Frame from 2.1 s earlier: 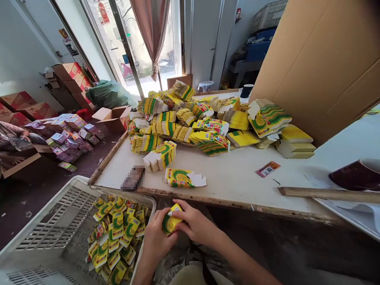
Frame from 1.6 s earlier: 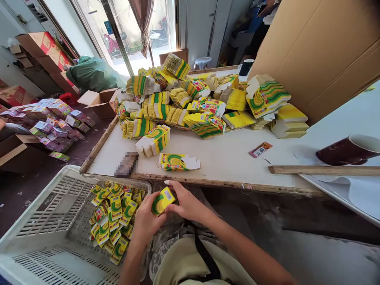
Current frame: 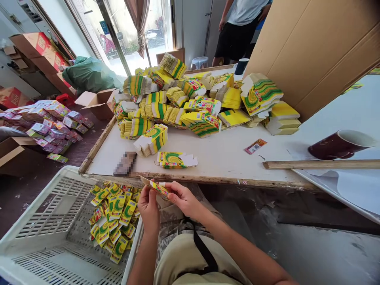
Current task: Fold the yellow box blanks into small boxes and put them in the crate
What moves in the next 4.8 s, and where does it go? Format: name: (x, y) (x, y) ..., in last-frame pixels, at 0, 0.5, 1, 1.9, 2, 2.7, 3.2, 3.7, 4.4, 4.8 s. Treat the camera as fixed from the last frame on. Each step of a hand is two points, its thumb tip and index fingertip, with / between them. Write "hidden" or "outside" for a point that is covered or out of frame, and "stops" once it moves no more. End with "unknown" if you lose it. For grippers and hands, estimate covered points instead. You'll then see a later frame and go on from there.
yellow and green box blank: (157, 187) (162, 188) (164, 198) (166, 200) (165, 197) (136, 198) hidden hidden hidden hidden
yellow and green box blank: (176, 159) (176, 159) (176, 159) (176, 159) (176, 159) (176, 159) (171, 159) (148, 191) (153, 188) (162, 188)
left hand: (152, 188)/(151, 182) (159, 189)/(157, 187) (170, 219)/(161, 186) (168, 206)/(160, 191) (166, 206)/(160, 192) (140, 206)/(130, 194) (149, 206)/(144, 196) (146, 189)/(155, 178) (143, 197)/(159, 185) (141, 199)/(145, 181)
right hand: (166, 194)/(160, 188) (168, 185)/(167, 191) (168, 207)/(163, 210) (171, 202)/(157, 194) (172, 198)/(161, 191) (172, 179)/(172, 163) (183, 167)/(180, 160) (162, 197)/(167, 191) (159, 201)/(160, 188) (175, 184)/(167, 186)

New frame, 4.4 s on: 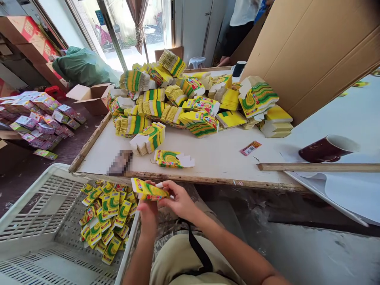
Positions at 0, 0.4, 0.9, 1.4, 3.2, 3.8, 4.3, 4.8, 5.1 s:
yellow and green box blank: (150, 189) (160, 189) (167, 196) (161, 201) hidden hidden hidden hidden hidden
yellow and green box blank: (173, 159) (173, 159) (173, 159) (173, 159) (145, 191) (157, 191) (168, 199) (161, 202) (160, 201)
left hand: (139, 199)/(155, 186) (137, 201)/(141, 181) (173, 208)/(162, 184) (169, 207)/(158, 189) unknown
right hand: (156, 202)/(157, 188) (172, 185)/(164, 186) (169, 190)/(166, 173) (164, 208)/(152, 200) (152, 208)/(152, 190) (170, 189)/(165, 191) (164, 194)/(165, 175) (162, 210)/(152, 198) (169, 204)/(162, 201)

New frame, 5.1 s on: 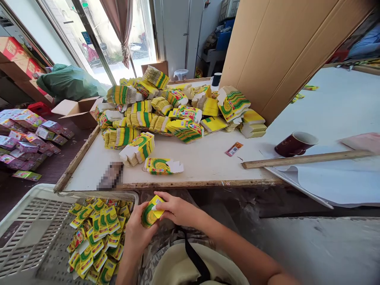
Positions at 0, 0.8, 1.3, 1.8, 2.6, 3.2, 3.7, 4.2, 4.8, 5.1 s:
yellow and green box blank: (163, 165) (159, 165) (134, 202) (141, 200) (143, 205) (152, 209) (159, 213) (151, 210) (148, 211) hidden
left hand: (156, 218)/(150, 204) (128, 220)/(119, 210) (130, 200)/(135, 191) (123, 210)/(137, 193) (134, 203)/(134, 201) (160, 223)/(153, 201) (162, 218)/(158, 205) (154, 217)/(147, 204) (149, 219)/(142, 204) (120, 220)/(100, 211)
right hand: (162, 214)/(154, 212) (169, 172)/(165, 163) (154, 211)/(150, 199) (148, 216)/(148, 201) (153, 207)/(151, 211) (156, 218)/(150, 217) (154, 206)/(152, 191) (159, 212)/(149, 202) (150, 224)/(147, 193) (166, 173)/(165, 163)

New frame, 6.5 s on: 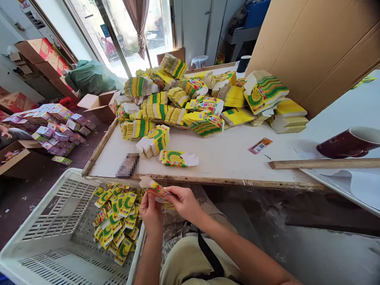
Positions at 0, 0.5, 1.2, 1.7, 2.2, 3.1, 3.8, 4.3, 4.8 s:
yellow and green box blank: (157, 191) (153, 194) (177, 204) (168, 203) (171, 201) hidden hidden hidden hidden
yellow and green box blank: (178, 158) (178, 158) (178, 158) (178, 158) (178, 158) (166, 167) (161, 191) (164, 200) (177, 208)
left hand: (150, 193)/(152, 190) (144, 193)/(143, 193) (179, 211)/(170, 191) (176, 208)/(165, 191) (173, 211)/(167, 194) (167, 198)/(160, 183) (152, 193)/(154, 184) (151, 207)/(144, 178) (179, 215)/(173, 196)
right hand: (164, 196)/(160, 195) (172, 196)/(165, 194) (169, 197)/(167, 185) (171, 209)/(158, 199) (181, 207)/(175, 205) (180, 174)/(176, 165) (166, 202)/(170, 197) (172, 198)/(167, 201) (170, 200)/(163, 192)

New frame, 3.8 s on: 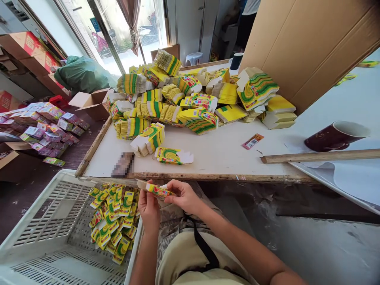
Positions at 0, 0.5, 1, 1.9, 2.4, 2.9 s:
yellow and green box blank: (156, 189) (160, 198) (172, 206) (163, 198) (167, 200) (162, 190)
left hand: (147, 191)/(150, 183) (146, 206)/(139, 177) (175, 212)/(168, 193) (167, 207)/(160, 193) (168, 210)/(162, 193) (151, 200)/(143, 183)
right hand: (161, 200)/(165, 195) (167, 195)/(163, 199) (165, 198)/(158, 190) (171, 202)/(167, 196) (168, 212)/(164, 186) (166, 198)/(167, 180)

